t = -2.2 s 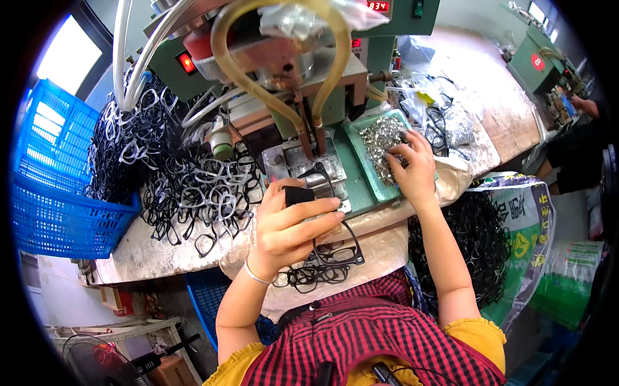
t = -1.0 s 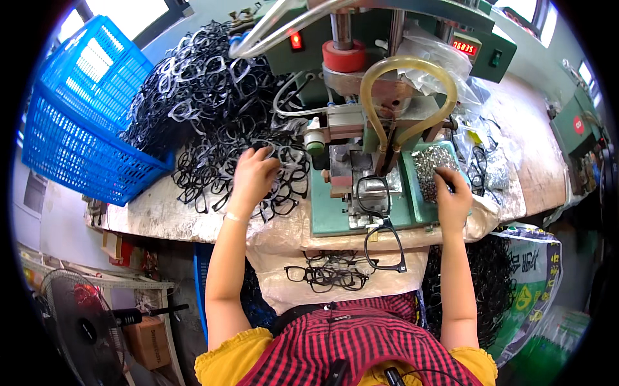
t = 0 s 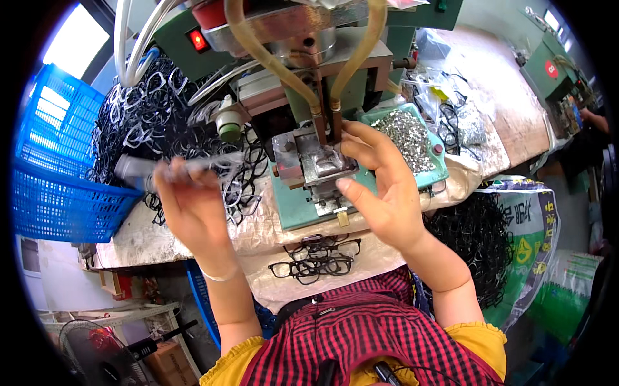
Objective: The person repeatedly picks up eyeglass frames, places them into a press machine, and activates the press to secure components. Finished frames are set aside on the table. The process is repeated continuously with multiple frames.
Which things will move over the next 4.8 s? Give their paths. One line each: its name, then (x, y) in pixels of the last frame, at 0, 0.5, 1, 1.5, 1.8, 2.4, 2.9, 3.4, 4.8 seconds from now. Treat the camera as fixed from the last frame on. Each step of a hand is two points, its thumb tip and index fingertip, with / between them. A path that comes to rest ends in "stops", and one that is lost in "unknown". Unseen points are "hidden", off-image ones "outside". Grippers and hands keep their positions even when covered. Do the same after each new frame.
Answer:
clear eyeglass frame: (180, 169) (342, 211) (339, 208) (339, 208) (339, 208) (339, 208) hidden hidden hidden
black eyeglass frame: hidden hidden hidden hidden (213, 202) (237, 248) (337, 200) (337, 209) (337, 209)
clear eyeglass frame: hidden hidden hidden hidden hidden hidden hidden (207, 180) (224, 178)
left hand: (170, 181)/(184, 173) (339, 221)/(348, 208) (184, 215)/(181, 209) (231, 189)/(224, 192) (198, 189)/(210, 194) (252, 261)/(246, 235) (378, 245)/(348, 244) (222, 265)/(216, 256) (218, 187)/(223, 175)
right hand: (344, 179)/(348, 130) (396, 144)/(399, 139) (419, 138)/(419, 130) (433, 165)/(435, 157) (403, 170)/(402, 158) (333, 151)/(345, 116) (402, 152)/(404, 144) (422, 147)/(423, 142) (336, 150)/(346, 119)

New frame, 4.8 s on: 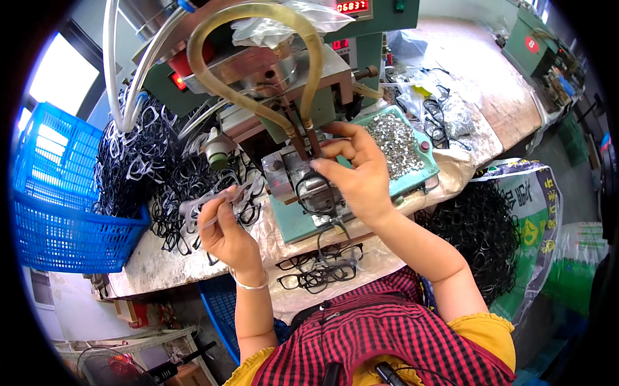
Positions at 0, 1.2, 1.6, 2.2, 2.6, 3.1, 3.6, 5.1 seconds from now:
clear eyeglass frame: (222, 200) (329, 221) (329, 221) (329, 221) (329, 221) hidden hidden hidden
clear eyeglass frame: hidden (211, 195) (211, 195) (227, 197) (191, 173) (330, 221) (324, 220) (324, 220)
left hand: (219, 209)/(222, 197) (194, 244)/(187, 236) (216, 208)/(222, 201) (221, 201)/(224, 204) (189, 193)/(191, 170) (331, 227)/(336, 214) (268, 216)/(238, 201) (201, 195)/(201, 178)
right hand: (321, 162)/(328, 132) (417, 138)/(408, 131) (405, 148)/(405, 144) (331, 157)/(332, 141) (317, 172)/(327, 129) (391, 156)/(394, 150) (424, 142)/(424, 135) (317, 163)/(323, 130)

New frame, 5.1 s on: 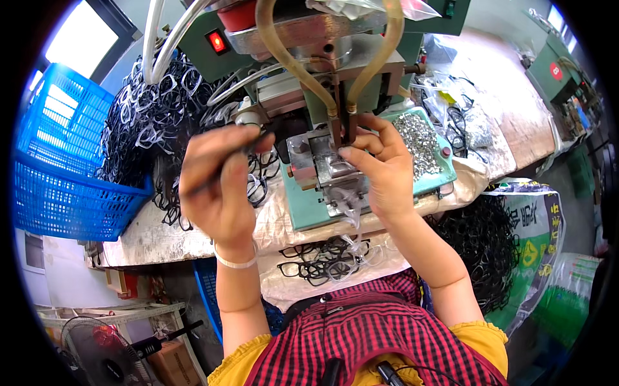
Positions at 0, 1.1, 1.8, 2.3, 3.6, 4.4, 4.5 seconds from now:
black eyeglass frame: (230, 159) (353, 209) (353, 209) (353, 209) hidden hidden hidden
clear eyeglass frame: hidden (225, 197) (241, 193) (244, 189) (351, 210) stops
left hand: (225, 167)/(227, 149) (214, 252)/(202, 238) (232, 191)/(230, 196) (238, 186)/(240, 185) (194, 236)/(187, 230) (214, 187)/(221, 183) (218, 185)/(226, 181)
right hand: (346, 152)/(355, 119) (427, 151)/(425, 145) (446, 178)/(447, 172) (357, 153)/(368, 122) (447, 145)/(445, 139) (427, 173)/(428, 165) (417, 169)/(417, 160)

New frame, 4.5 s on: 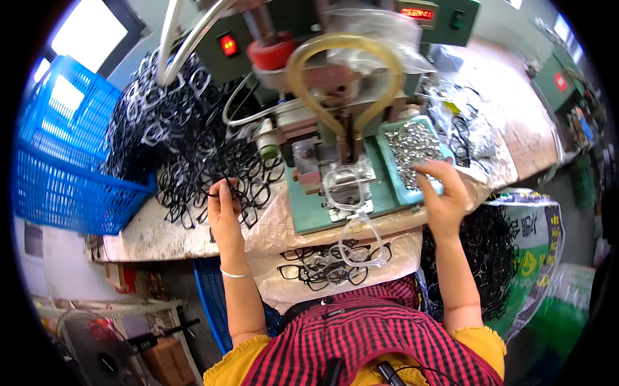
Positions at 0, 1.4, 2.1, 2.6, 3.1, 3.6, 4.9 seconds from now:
black eyeglass frame: (228, 196) (358, 222) (358, 222) (358, 222) (358, 222) hidden hidden
black eyeglass frame: hidden hidden hidden hidden (220, 188) (348, 212) (365, 213)
left hand: (223, 184)/(231, 181) (343, 234)/(341, 213) (334, 323)/(344, 309) (259, 249)/(262, 238) (215, 184)/(217, 175) (351, 192)/(371, 211) (228, 163)/(229, 167)
right hand: (421, 177)/(422, 169) (411, 153)/(412, 148) (423, 148)/(423, 141) (395, 161)/(396, 148) (352, 161)/(369, 119) (415, 161)/(418, 153) (438, 174)/(438, 168)

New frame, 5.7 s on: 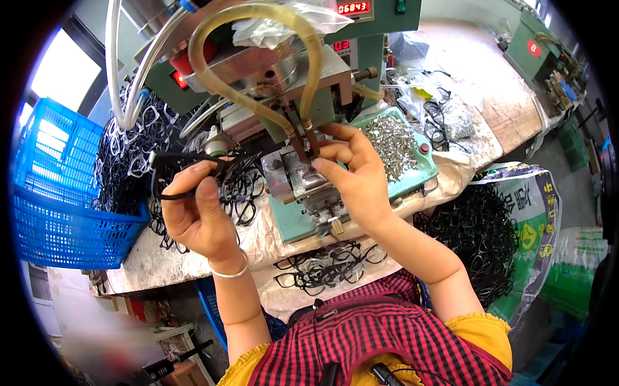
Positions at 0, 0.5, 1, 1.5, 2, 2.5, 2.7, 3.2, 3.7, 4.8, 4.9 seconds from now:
black eyeglass frame: (201, 169) (328, 213) (325, 223) (325, 223) (325, 223) (325, 223) hidden hidden hidden hidden hidden
black eyeglass frame: hidden hidden hidden hidden (216, 189) (204, 169) (249, 198) (327, 217) stops
clear eyeglass frame: hidden hidden hidden hidden hidden hidden hidden hidden (224, 200) (216, 213) (193, 220)
left hand: (208, 185)/(200, 174) (328, 229)/(332, 221) (260, 262)/(257, 256) (229, 162)/(221, 164) (209, 183)/(216, 180) (210, 184)/(208, 170) (260, 210)/(261, 202) (329, 225)/(333, 217) (196, 247)/(192, 241) (209, 205)/(219, 199) (183, 211)/(203, 197)
right hand: (316, 169)/(324, 132) (388, 152)/(390, 143) (396, 134)/(394, 128) (378, 139)/(378, 132) (364, 163)/(360, 153) (317, 165)/(323, 127) (333, 173)/(330, 141) (371, 141)/(373, 135) (408, 144)/(403, 138) (329, 161)/(338, 132) (324, 162)/(334, 129)

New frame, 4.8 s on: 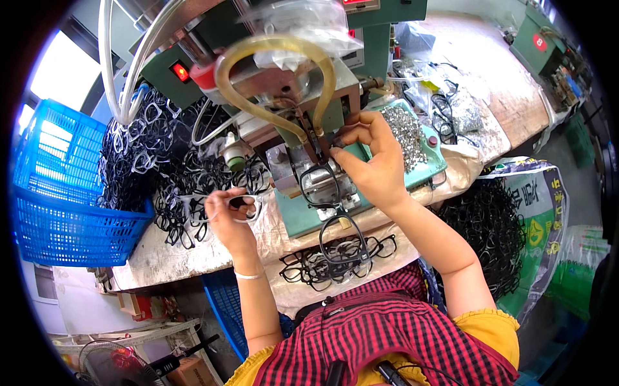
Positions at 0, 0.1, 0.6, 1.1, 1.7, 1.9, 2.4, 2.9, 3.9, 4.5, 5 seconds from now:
clear eyeglass frame: (221, 207) (196, 216) (315, 242) (331, 215) (334, 213) (334, 213) (334, 213) (334, 213) hidden hidden hidden
black eyeglass frame: hidden hidden hidden hidden hidden hidden hidden (241, 198) (333, 212) stops
left hand: (214, 200)/(224, 194) (185, 207)/(206, 191) (306, 207)/(316, 216) (335, 193)/(348, 205) (203, 215)/(208, 216) (200, 181)/(200, 181) (229, 188)/(223, 183) (211, 187)/(208, 203) (359, 255)/(349, 246) (224, 190)/(224, 190) (230, 187)/(224, 189)
right hand: (336, 154)/(346, 124) (331, 154)/(342, 120) (399, 149)/(397, 137) (413, 121)/(413, 117) (408, 124)/(407, 119) (383, 122)/(382, 116) (371, 160)/(368, 154) (327, 157)/(335, 123) (381, 139)/(381, 132) (391, 135)/(393, 128) (385, 159)/(385, 153)

